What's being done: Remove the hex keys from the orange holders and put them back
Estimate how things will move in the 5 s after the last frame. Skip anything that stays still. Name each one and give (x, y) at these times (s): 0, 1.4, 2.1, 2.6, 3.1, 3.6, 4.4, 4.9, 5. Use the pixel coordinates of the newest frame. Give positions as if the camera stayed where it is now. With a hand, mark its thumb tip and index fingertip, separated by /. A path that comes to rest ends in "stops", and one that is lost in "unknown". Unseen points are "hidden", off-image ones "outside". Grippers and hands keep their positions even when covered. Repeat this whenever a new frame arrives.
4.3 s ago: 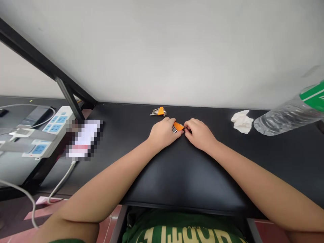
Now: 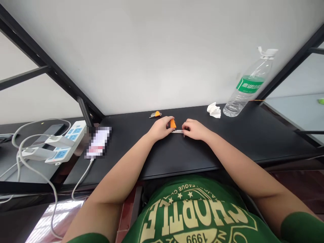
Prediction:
set of metal hex keys: (178, 132) (181, 132) (181, 132) (178, 132) (185, 125) (184, 126) (179, 127) (184, 125) (185, 124)
left hand: (174, 129)/(175, 119) (174, 130)/(175, 121) (170, 129)/(171, 121) (170, 127)/(170, 119) (169, 130)/(170, 122) (170, 130)/(169, 122) (172, 131)/(170, 123) (173, 131)/(174, 121) (171, 130)/(172, 120)
right hand: (183, 130)/(183, 130) (183, 121)/(186, 126) (189, 126)/(194, 130) (182, 135)/(183, 133) (191, 126)/(189, 124) (189, 129)/(190, 130) (184, 127)/(183, 130) (181, 125)/(182, 125) (188, 124)/(187, 125)

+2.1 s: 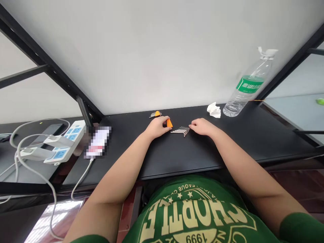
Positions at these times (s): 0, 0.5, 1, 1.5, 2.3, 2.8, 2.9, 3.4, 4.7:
set of metal hex keys: (181, 131) (179, 132) (185, 125) (185, 125) (180, 126) (184, 124) (185, 124) (184, 127) (187, 123)
right hand: (189, 126)/(194, 130) (183, 134)/(183, 132) (191, 126)/(190, 124) (190, 128)/(190, 129) (185, 126)/(183, 129) (182, 124)/(183, 125) (188, 123)/(188, 125) (189, 128)/(188, 129) (191, 125)/(190, 126)

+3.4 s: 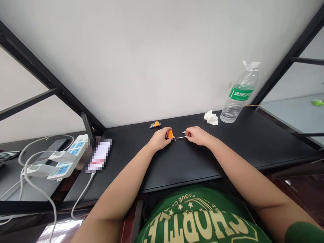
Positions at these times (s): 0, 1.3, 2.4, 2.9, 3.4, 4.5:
orange hex key holder: (171, 134) (172, 136) (174, 136) stops
set of metal hex keys: (183, 136) (186, 132) (180, 135) (184, 133) (188, 131) (180, 135)
left hand: (171, 139)/(172, 130) (173, 141)/(173, 132) (175, 142)/(175, 133) stops
right hand: (189, 137)/(188, 137) (191, 133)/(189, 134) (185, 134)/(182, 137) (183, 136)/(178, 137) (193, 131)/(192, 133) (185, 134)/(182, 136)

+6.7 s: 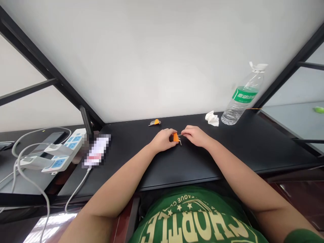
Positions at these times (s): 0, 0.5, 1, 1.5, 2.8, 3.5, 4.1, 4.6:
right hand: (185, 133)/(181, 136) (184, 133)/(180, 135) (187, 130)/(185, 130) (197, 134)/(197, 134) (185, 131)/(181, 134) (180, 133)/(183, 135) (193, 130)/(192, 129) (186, 137)/(186, 137)

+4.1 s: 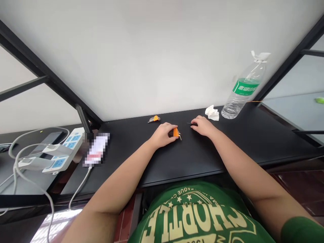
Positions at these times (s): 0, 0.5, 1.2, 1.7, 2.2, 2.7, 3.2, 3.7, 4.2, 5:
orange hex key holder: (176, 133) (175, 133) (176, 133) (177, 134) (178, 134) (178, 133) (180, 133) (185, 128) (187, 123) (194, 120)
orange hex key holder: (156, 118) (156, 118) (156, 118) (156, 118) (156, 118) (156, 118) (156, 118) (156, 118) (156, 119) (170, 130)
set of metal hex keys: (173, 134) (173, 133) (174, 133) (175, 134) (176, 135) (175, 134) (177, 133) (181, 127) (184, 124) (190, 120)
set of metal hex keys: (152, 119) (152, 119) (152, 119) (152, 119) (152, 119) (152, 119) (152, 119) (156, 120) (159, 120) (175, 131)
left hand: (176, 137)/(178, 127) (175, 137)/(177, 128) (177, 138)/(179, 129) (177, 138)/(179, 129) (178, 139)/(180, 129) (178, 138)/(180, 129) (181, 137)/(182, 127) (164, 123)/(166, 116) (159, 123)/(157, 119) (171, 135)/(170, 124)
right hand: (192, 126)/(191, 125) (186, 132)/(185, 133) (184, 129)/(181, 132) (185, 129)/(181, 131) (184, 130)/(180, 132) (185, 129)/(181, 131) (180, 127)/(182, 129) (186, 125)/(186, 128) (188, 126)/(186, 126) (174, 134)/(174, 130)

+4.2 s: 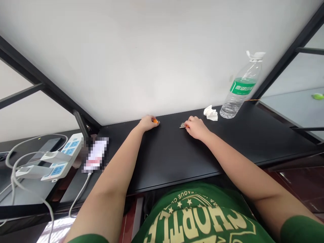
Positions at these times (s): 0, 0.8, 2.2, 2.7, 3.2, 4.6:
orange hex key holder: (186, 125) (193, 121) stops
orange hex key holder: (155, 122) (169, 132) (170, 131) (167, 132) (172, 133) (167, 130)
set of metal hex keys: (183, 126) (189, 122) stops
set of metal hex keys: (158, 123) (174, 134) (176, 132) (179, 133) (178, 133) (180, 135)
left hand: (158, 125)/(156, 122) (171, 137)/(169, 127) (171, 135)/(170, 126) (168, 135)/(167, 127) (172, 136)/(171, 127) (169, 133)/(168, 124)
right hand: (187, 128)/(186, 127) (174, 136)/(174, 132) (176, 134)/(176, 133) (187, 132)/(185, 131) (182, 133)/(179, 130) (185, 133)/(186, 133)

